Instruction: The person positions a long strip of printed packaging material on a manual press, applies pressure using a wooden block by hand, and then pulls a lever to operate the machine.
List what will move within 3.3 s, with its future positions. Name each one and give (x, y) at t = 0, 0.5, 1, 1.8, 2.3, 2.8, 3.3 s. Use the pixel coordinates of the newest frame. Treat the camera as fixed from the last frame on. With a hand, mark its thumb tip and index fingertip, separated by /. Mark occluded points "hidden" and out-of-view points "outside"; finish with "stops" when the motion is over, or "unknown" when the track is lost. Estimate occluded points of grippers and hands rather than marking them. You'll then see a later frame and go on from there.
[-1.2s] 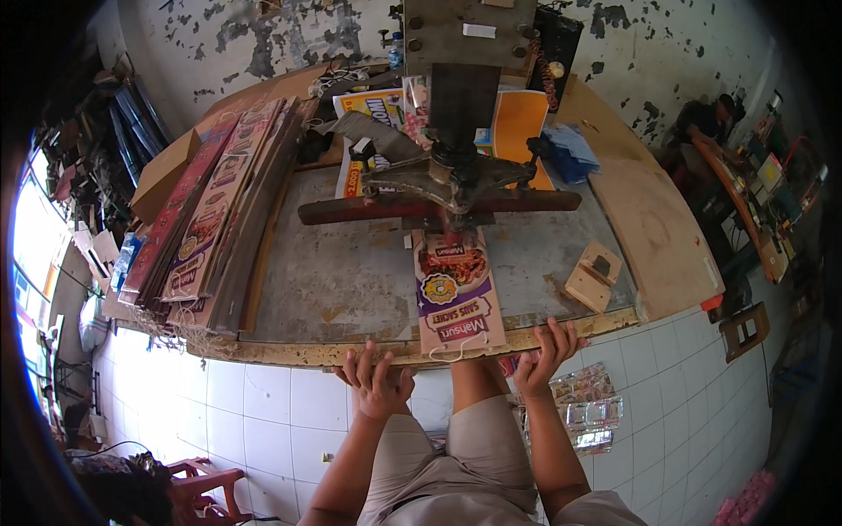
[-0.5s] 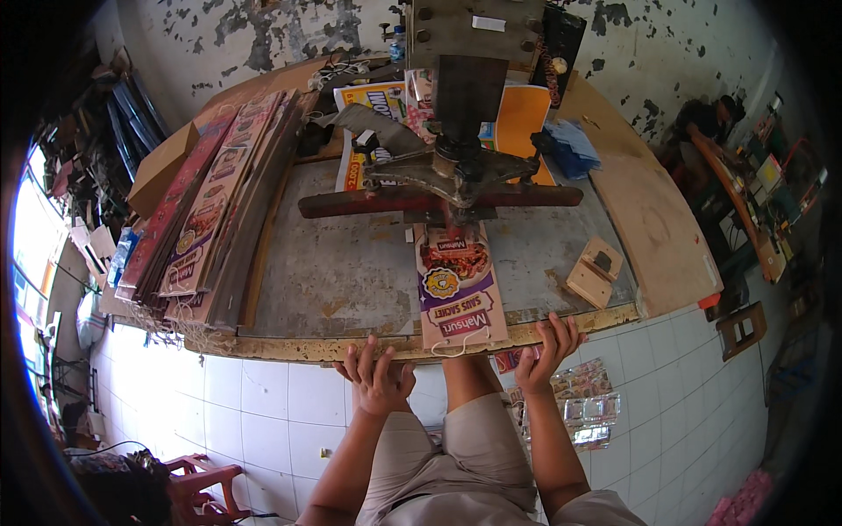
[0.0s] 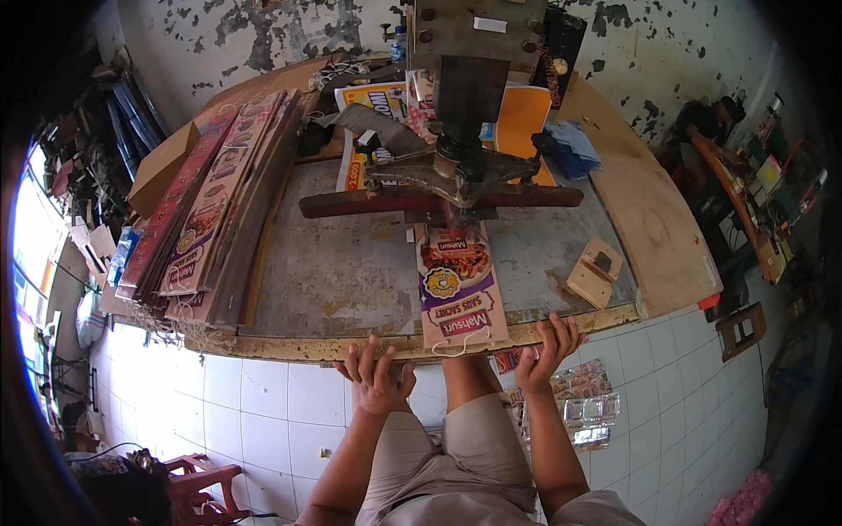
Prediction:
long printed sauce packaging strip: (455, 259) (455, 259) (455, 259) (448, 244) (477, 273) (515, 336) (538, 376)
left hand: (407, 363)/(390, 349) (406, 362)/(390, 346) (406, 359)/(392, 337) (412, 355)/(399, 326) (409, 356)/(398, 326) (409, 358)/(395, 328) (435, 373)/(415, 344)
right hand: (530, 350)/(539, 323) (528, 345)/(541, 321) (475, 352)/(492, 313) (469, 342)/(473, 306) (560, 364)/(551, 343) (636, 421)/(634, 409) (653, 444)/(650, 444)

